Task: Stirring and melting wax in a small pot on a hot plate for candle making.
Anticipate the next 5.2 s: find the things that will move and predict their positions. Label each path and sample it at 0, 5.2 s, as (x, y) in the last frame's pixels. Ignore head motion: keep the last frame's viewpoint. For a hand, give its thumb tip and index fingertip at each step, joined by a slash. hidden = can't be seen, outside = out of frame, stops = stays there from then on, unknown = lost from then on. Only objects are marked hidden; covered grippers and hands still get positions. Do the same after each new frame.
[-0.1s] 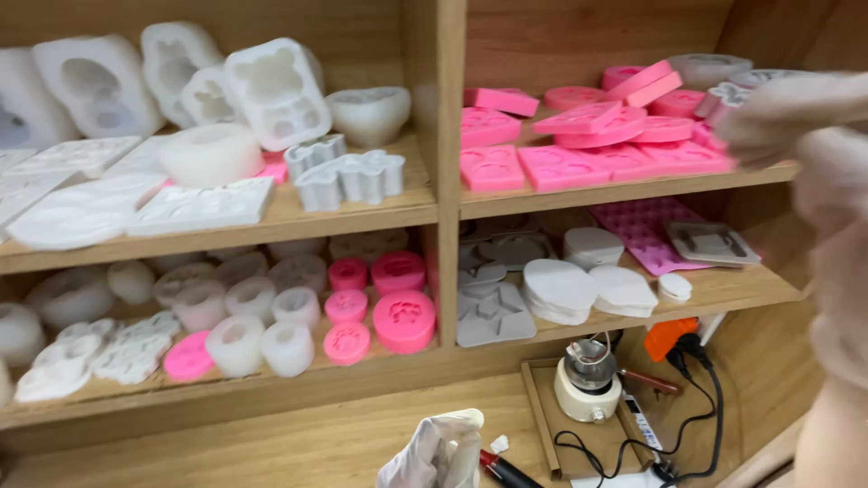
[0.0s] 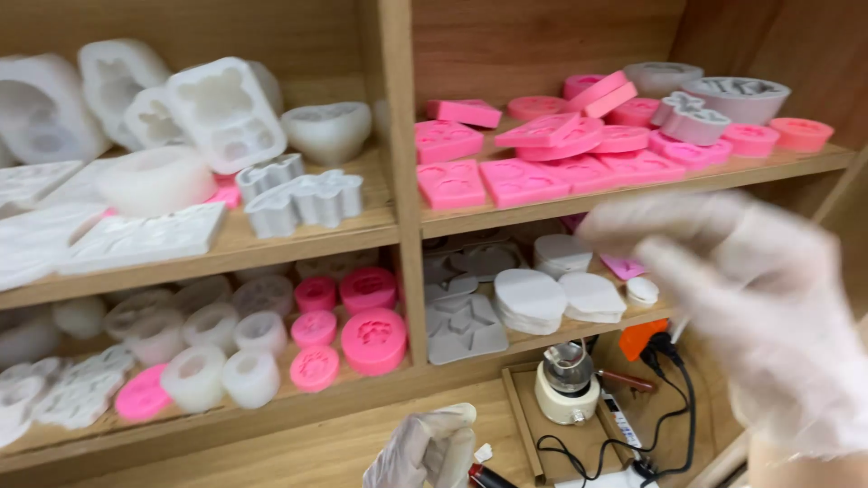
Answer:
round white silicone mold: (156, 180) (120, 63)
left hand: (459, 426)/(457, 414) (224, 146)/outside

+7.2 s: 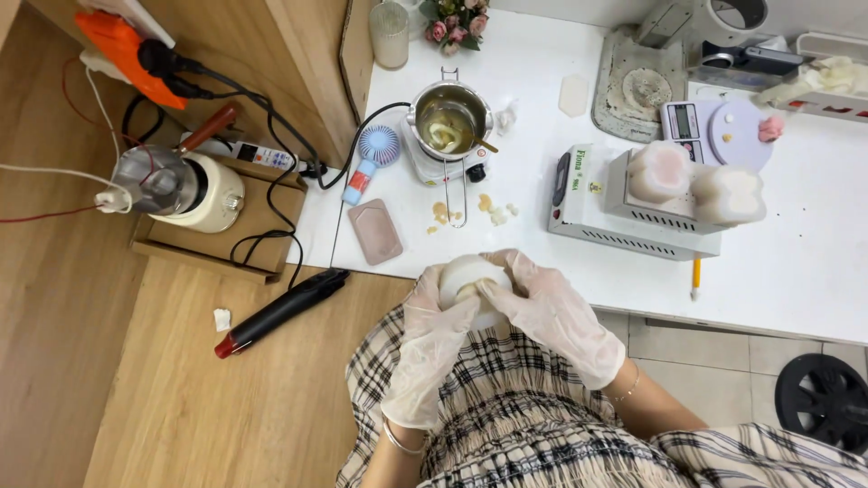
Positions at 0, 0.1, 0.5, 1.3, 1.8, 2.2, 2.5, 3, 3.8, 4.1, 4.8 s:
round white silicone mold: (473, 286) (486, 295) (540, 211) (583, 198) hidden hidden hidden hidden hidden hidden hidden
gold stirring spoon: (477, 141) (477, 141) (477, 141) (539, 142) (557, 143) (543, 171) (560, 147) (548, 177) (553, 167) (555, 177) (555, 149)
left hand: (477, 289)/(462, 264) (488, 298)/(473, 275) (507, 276)/(490, 259) (478, 255)/(478, 248) (500, 257)/(474, 229) (510, 257)/(493, 249) (515, 252)/(518, 256) (514, 258)/(515, 257) stops
right hand: (485, 281)/(488, 256) (499, 290)/(500, 264) (555, 206)/(560, 204) (521, 177)/(528, 164) (558, 172)/(548, 170) (552, 202)/(538, 200) (556, 196)/(549, 186) (551, 215)/(542, 213) (556, 209)/(547, 202) (562, 215)/(551, 214) (548, 198)/(543, 189)

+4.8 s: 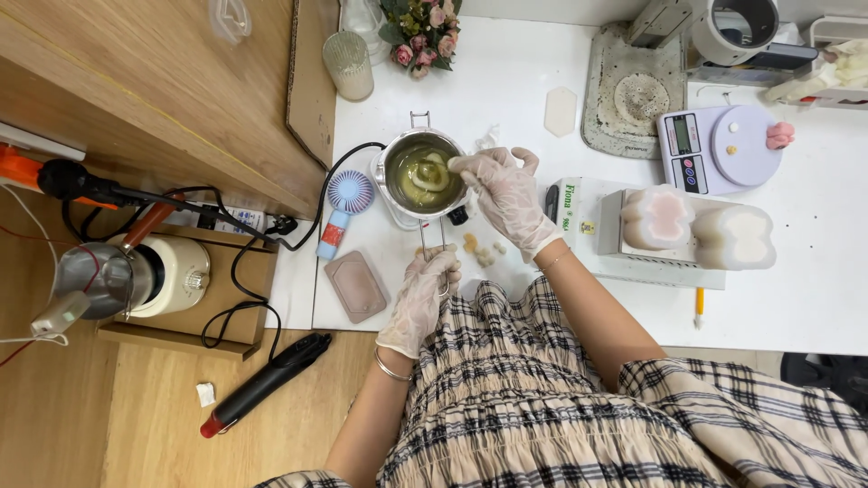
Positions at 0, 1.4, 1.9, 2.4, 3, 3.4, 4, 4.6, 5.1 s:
gold stirring spoon: (439, 165) (435, 193) (437, 152) (448, 188) (429, 180) (437, 172) (438, 196) (439, 167) (435, 189)
left hand: (449, 255)/(452, 250) (448, 249)/(452, 247) (449, 248)/(452, 249) (447, 246)/(450, 247) (446, 248)/(449, 248) (443, 241)/(453, 241) (439, 233)/(453, 244) stops
right hand: (462, 182)/(453, 174) (454, 186)/(446, 187) (457, 161)/(452, 153) (470, 171)/(464, 177) (446, 186)/(435, 174) (460, 167)/(454, 170) (471, 169)/(455, 187) (476, 163)/(459, 168) (467, 171)/(451, 177)

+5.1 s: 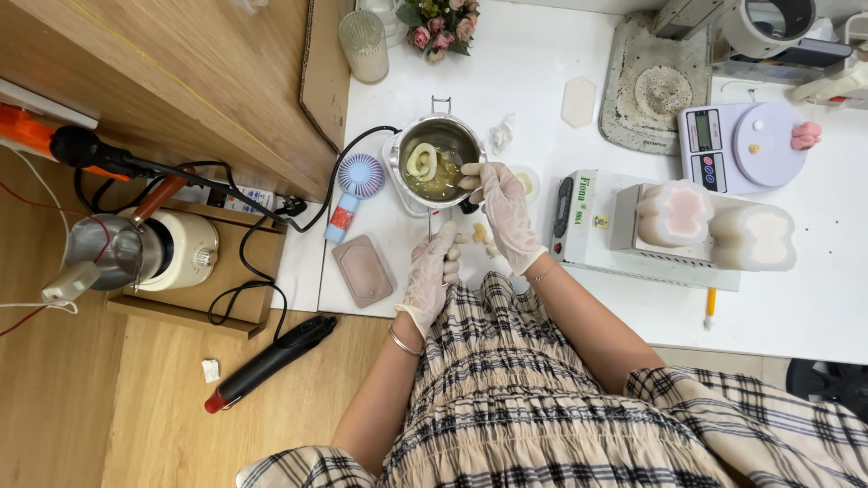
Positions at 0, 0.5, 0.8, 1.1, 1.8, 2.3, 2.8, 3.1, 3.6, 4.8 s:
gold stirring spoon: (452, 183) (463, 175) (465, 167) (456, 188) (474, 147) (462, 188) (460, 190) (471, 169) (469, 167) (463, 168)
right hand: (486, 167)/(468, 173) (491, 182)/(482, 176) (488, 176)/(489, 167) (483, 190)/(486, 186) (495, 152)/(502, 154) (488, 183)/(488, 179) (480, 182)/(482, 197) (495, 175)/(505, 181) (491, 174)/(502, 176) (485, 178)/(498, 183)

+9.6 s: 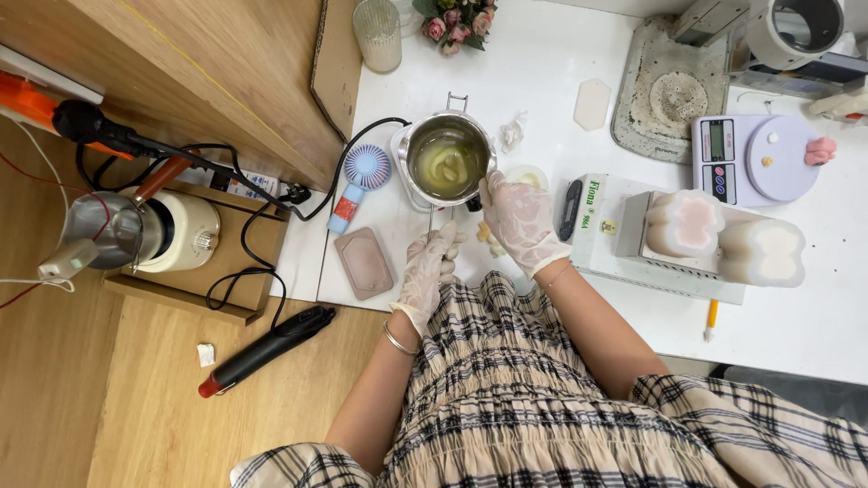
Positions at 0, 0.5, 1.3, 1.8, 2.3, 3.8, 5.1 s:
gold stirring spoon: (469, 168) (460, 183) (459, 180) (456, 186) (467, 173) (462, 180) (447, 192)
right hand: (484, 186)/(493, 188) (483, 187)/(493, 193) (474, 193)/(479, 195) (473, 191)/(475, 191) (483, 189)/(487, 186) (478, 194)/(481, 189) (467, 201)/(466, 199)

